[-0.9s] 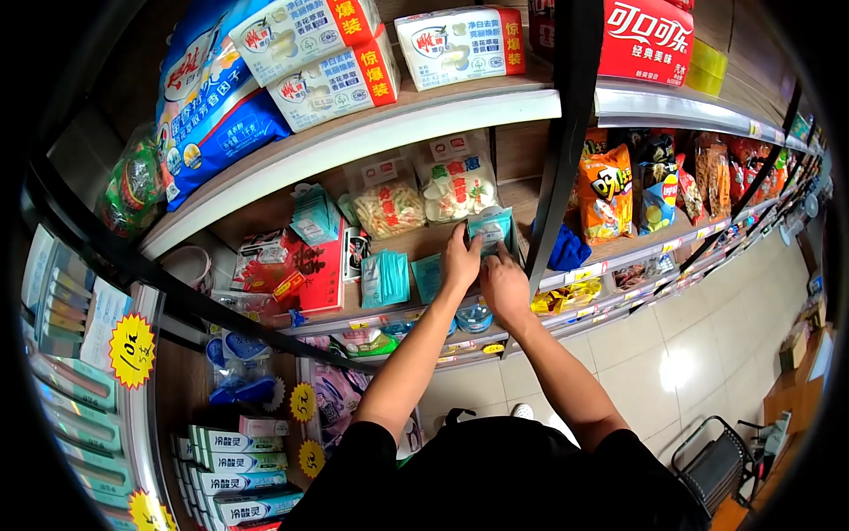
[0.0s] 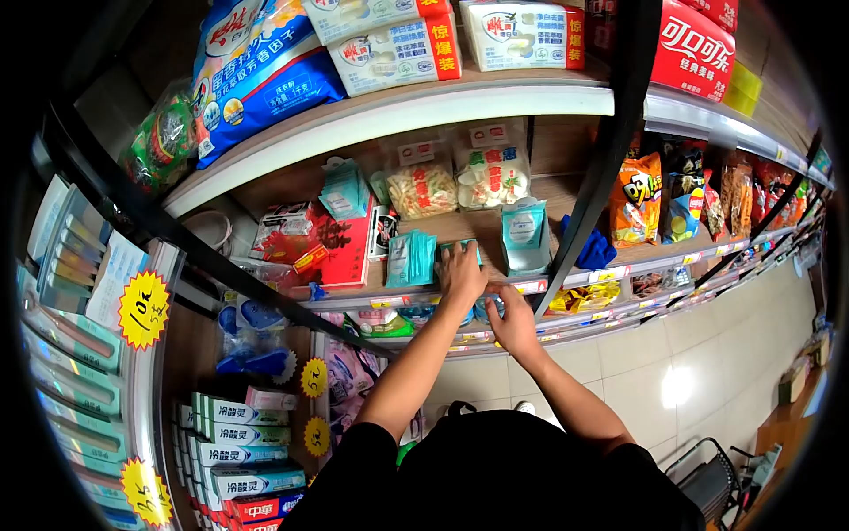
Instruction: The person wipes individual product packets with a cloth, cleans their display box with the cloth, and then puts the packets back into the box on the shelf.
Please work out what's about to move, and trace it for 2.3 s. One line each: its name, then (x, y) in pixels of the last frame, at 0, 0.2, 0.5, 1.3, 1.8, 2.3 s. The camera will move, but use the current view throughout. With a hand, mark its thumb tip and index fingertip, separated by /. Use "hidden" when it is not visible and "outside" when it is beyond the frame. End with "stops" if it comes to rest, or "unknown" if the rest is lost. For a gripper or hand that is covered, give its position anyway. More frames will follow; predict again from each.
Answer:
teal product packet: (458, 260) (462, 261) (464, 260) (521, 235) (532, 237) (524, 235)
left hand: (483, 268)/(472, 245) (483, 264)/(477, 245) (477, 262)/(473, 259) (509, 240)/(504, 233) (513, 237)/(507, 236) (513, 227)/(506, 220)
right hand: (490, 301)/(492, 289) (491, 305)/(493, 295) (497, 305)/(499, 297) (522, 267)/(536, 250) (523, 268)/(520, 248) (519, 266)/(518, 249)

